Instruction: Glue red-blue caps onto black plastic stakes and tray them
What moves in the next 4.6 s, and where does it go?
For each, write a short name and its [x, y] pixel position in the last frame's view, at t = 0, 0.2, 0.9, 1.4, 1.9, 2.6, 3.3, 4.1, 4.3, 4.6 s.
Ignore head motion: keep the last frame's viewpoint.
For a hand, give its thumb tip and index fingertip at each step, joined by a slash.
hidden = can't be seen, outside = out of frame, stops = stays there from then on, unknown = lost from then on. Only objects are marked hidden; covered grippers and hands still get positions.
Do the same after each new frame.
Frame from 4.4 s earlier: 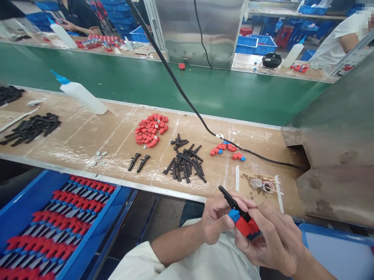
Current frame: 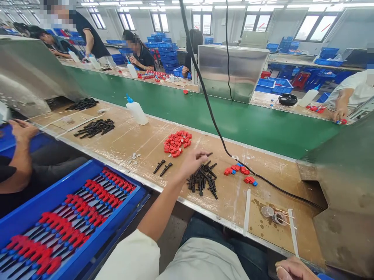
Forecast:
black plastic stake: [205, 156] [238, 209] [255, 231] [253, 224] [254, 221] [249, 202] [249, 203] [248, 205] [246, 202] [242, 200]
left hand: [210, 160]/[211, 159] [239, 206]/[238, 208] [257, 228]/[260, 232] [256, 227]/[254, 230] [257, 223]/[255, 226] [250, 205]/[252, 204] [250, 206]/[252, 203] [248, 207]/[251, 205] [247, 205]/[249, 204] [243, 202]/[244, 200]

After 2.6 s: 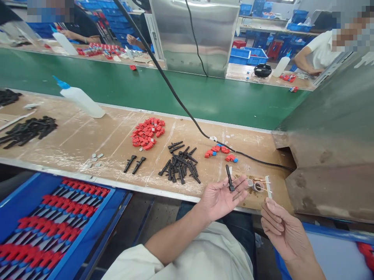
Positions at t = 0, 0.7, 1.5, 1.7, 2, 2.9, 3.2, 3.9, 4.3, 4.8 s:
black plastic stake: [230, 178] [230, 179] [229, 180] [226, 179] [223, 177] [221, 172] [226, 175] [239, 182] [246, 183] [249, 187]
wooden glue swab: [263, 189] [263, 189] [263, 189] [263, 189] [263, 189] [263, 184] [264, 185] [268, 187] [279, 186] [271, 197]
left hand: [231, 180]/[232, 179] [231, 181]/[233, 178] [229, 182]/[231, 181] [228, 181]/[229, 179] [224, 178]/[225, 177] [222, 173]/[222, 171] [228, 176]/[227, 176] [243, 182]/[240, 184] [251, 181]/[247, 184] [254, 185]/[251, 188]
right hand: [266, 203]/[276, 213] [276, 196]/[259, 188] [274, 204]/[261, 192] [277, 204]/[260, 193] [284, 192]/[286, 196] [267, 187]/[264, 187] [267, 188]/[266, 190] [275, 188]/[273, 189] [280, 187]/[280, 191] [283, 201]/[279, 199]

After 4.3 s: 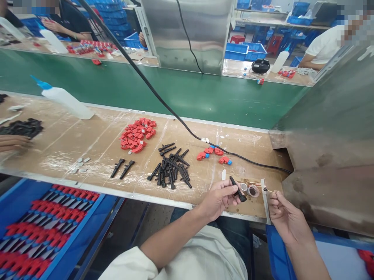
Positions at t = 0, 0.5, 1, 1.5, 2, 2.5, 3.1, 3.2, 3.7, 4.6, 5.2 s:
black plastic stake: [237, 189] [241, 194] [239, 191] [230, 187] [227, 183] [236, 194] [235, 196] [234, 196] [231, 196] [225, 197] [220, 195]
wooden glue swab: [273, 192] [263, 208] [267, 209] [270, 209] [270, 207] [256, 207] [250, 215] [249, 215] [245, 220] [245, 221] [249, 220]
left hand: [242, 187]/[240, 189] [245, 193]/[243, 194] [242, 189]/[241, 190] [233, 185]/[232, 182] [230, 182]/[229, 183] [239, 191]/[239, 193] [239, 193]/[238, 197] [238, 193]/[237, 198] [232, 193]/[233, 199] [226, 194]/[229, 198] [222, 191]/[225, 195]
right hand: [276, 193]/[275, 196] [276, 210]/[273, 207] [280, 209]/[278, 208] [281, 207]/[278, 207] [281, 206]/[279, 207] [267, 209]/[264, 208] [263, 221]/[254, 220] [263, 225]/[253, 224] [255, 232]/[247, 233] [249, 225]/[247, 227] [259, 228]/[250, 232]

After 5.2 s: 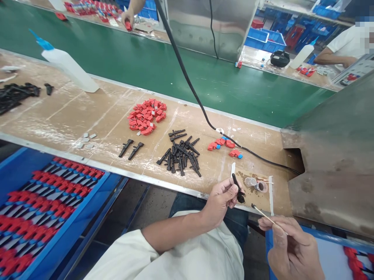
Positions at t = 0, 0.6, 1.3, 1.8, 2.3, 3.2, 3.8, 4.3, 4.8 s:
black plastic stake: [238, 188] [239, 190] [238, 190] [239, 192] [237, 188] [215, 178] [213, 181] [213, 180] [219, 183]
wooden glue swab: [265, 215] [255, 218] [255, 217] [256, 217] hidden hidden hidden hidden hidden
red-blue plastic cap: [236, 154] [236, 154] [236, 154] [236, 154] [236, 154] [236, 154] [238, 154] [244, 153] [261, 178]
left hand: [243, 185]/[240, 189] [244, 187]/[241, 190] [243, 186]/[240, 189] [243, 188]/[241, 191] [240, 185]/[237, 187] [217, 176]/[218, 177] [213, 179]/[217, 182] [214, 178]/[216, 178] [220, 180]/[221, 182]
right hand: [276, 225]/[265, 227] [261, 227]/[257, 227] [262, 225]/[256, 225] [263, 223]/[257, 225] unknown

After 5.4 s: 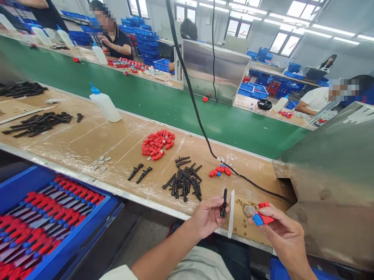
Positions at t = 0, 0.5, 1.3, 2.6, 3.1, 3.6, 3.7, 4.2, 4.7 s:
black plastic stake: [224, 203] [228, 202] [227, 201] [222, 205] [234, 223] [230, 241] [246, 232] [237, 222] [239, 228]
red-blue plastic cap: [263, 215] [247, 212] [236, 213] [234, 220] [246, 248] [249, 277] [266, 265] [248, 249] [250, 255]
left hand: [225, 202]/[226, 203] [229, 198]/[230, 201] [230, 198]/[224, 205] [227, 211]/[226, 212] unknown
right hand: [257, 222]/[256, 213] [252, 212]/[241, 208] [242, 218]/[238, 203] [237, 228]/[225, 219] [230, 257]/[246, 236] [233, 266]/[240, 252] [245, 269]/[251, 247] [243, 248]/[244, 241] [243, 252]/[245, 248]

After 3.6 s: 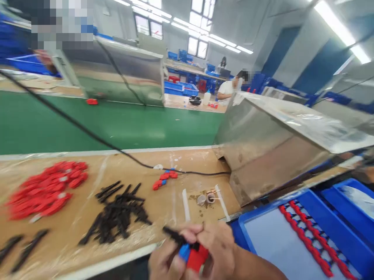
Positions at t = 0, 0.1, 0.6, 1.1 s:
black plastic stake: [177, 236] [184, 220] [176, 217] [179, 220]
red-blue plastic cap: [195, 256] [198, 238] [186, 235] [188, 239]
right hand: [184, 256]/[187, 239] [188, 253]/[189, 230] [185, 236]/[183, 230] [187, 239]/[185, 235]

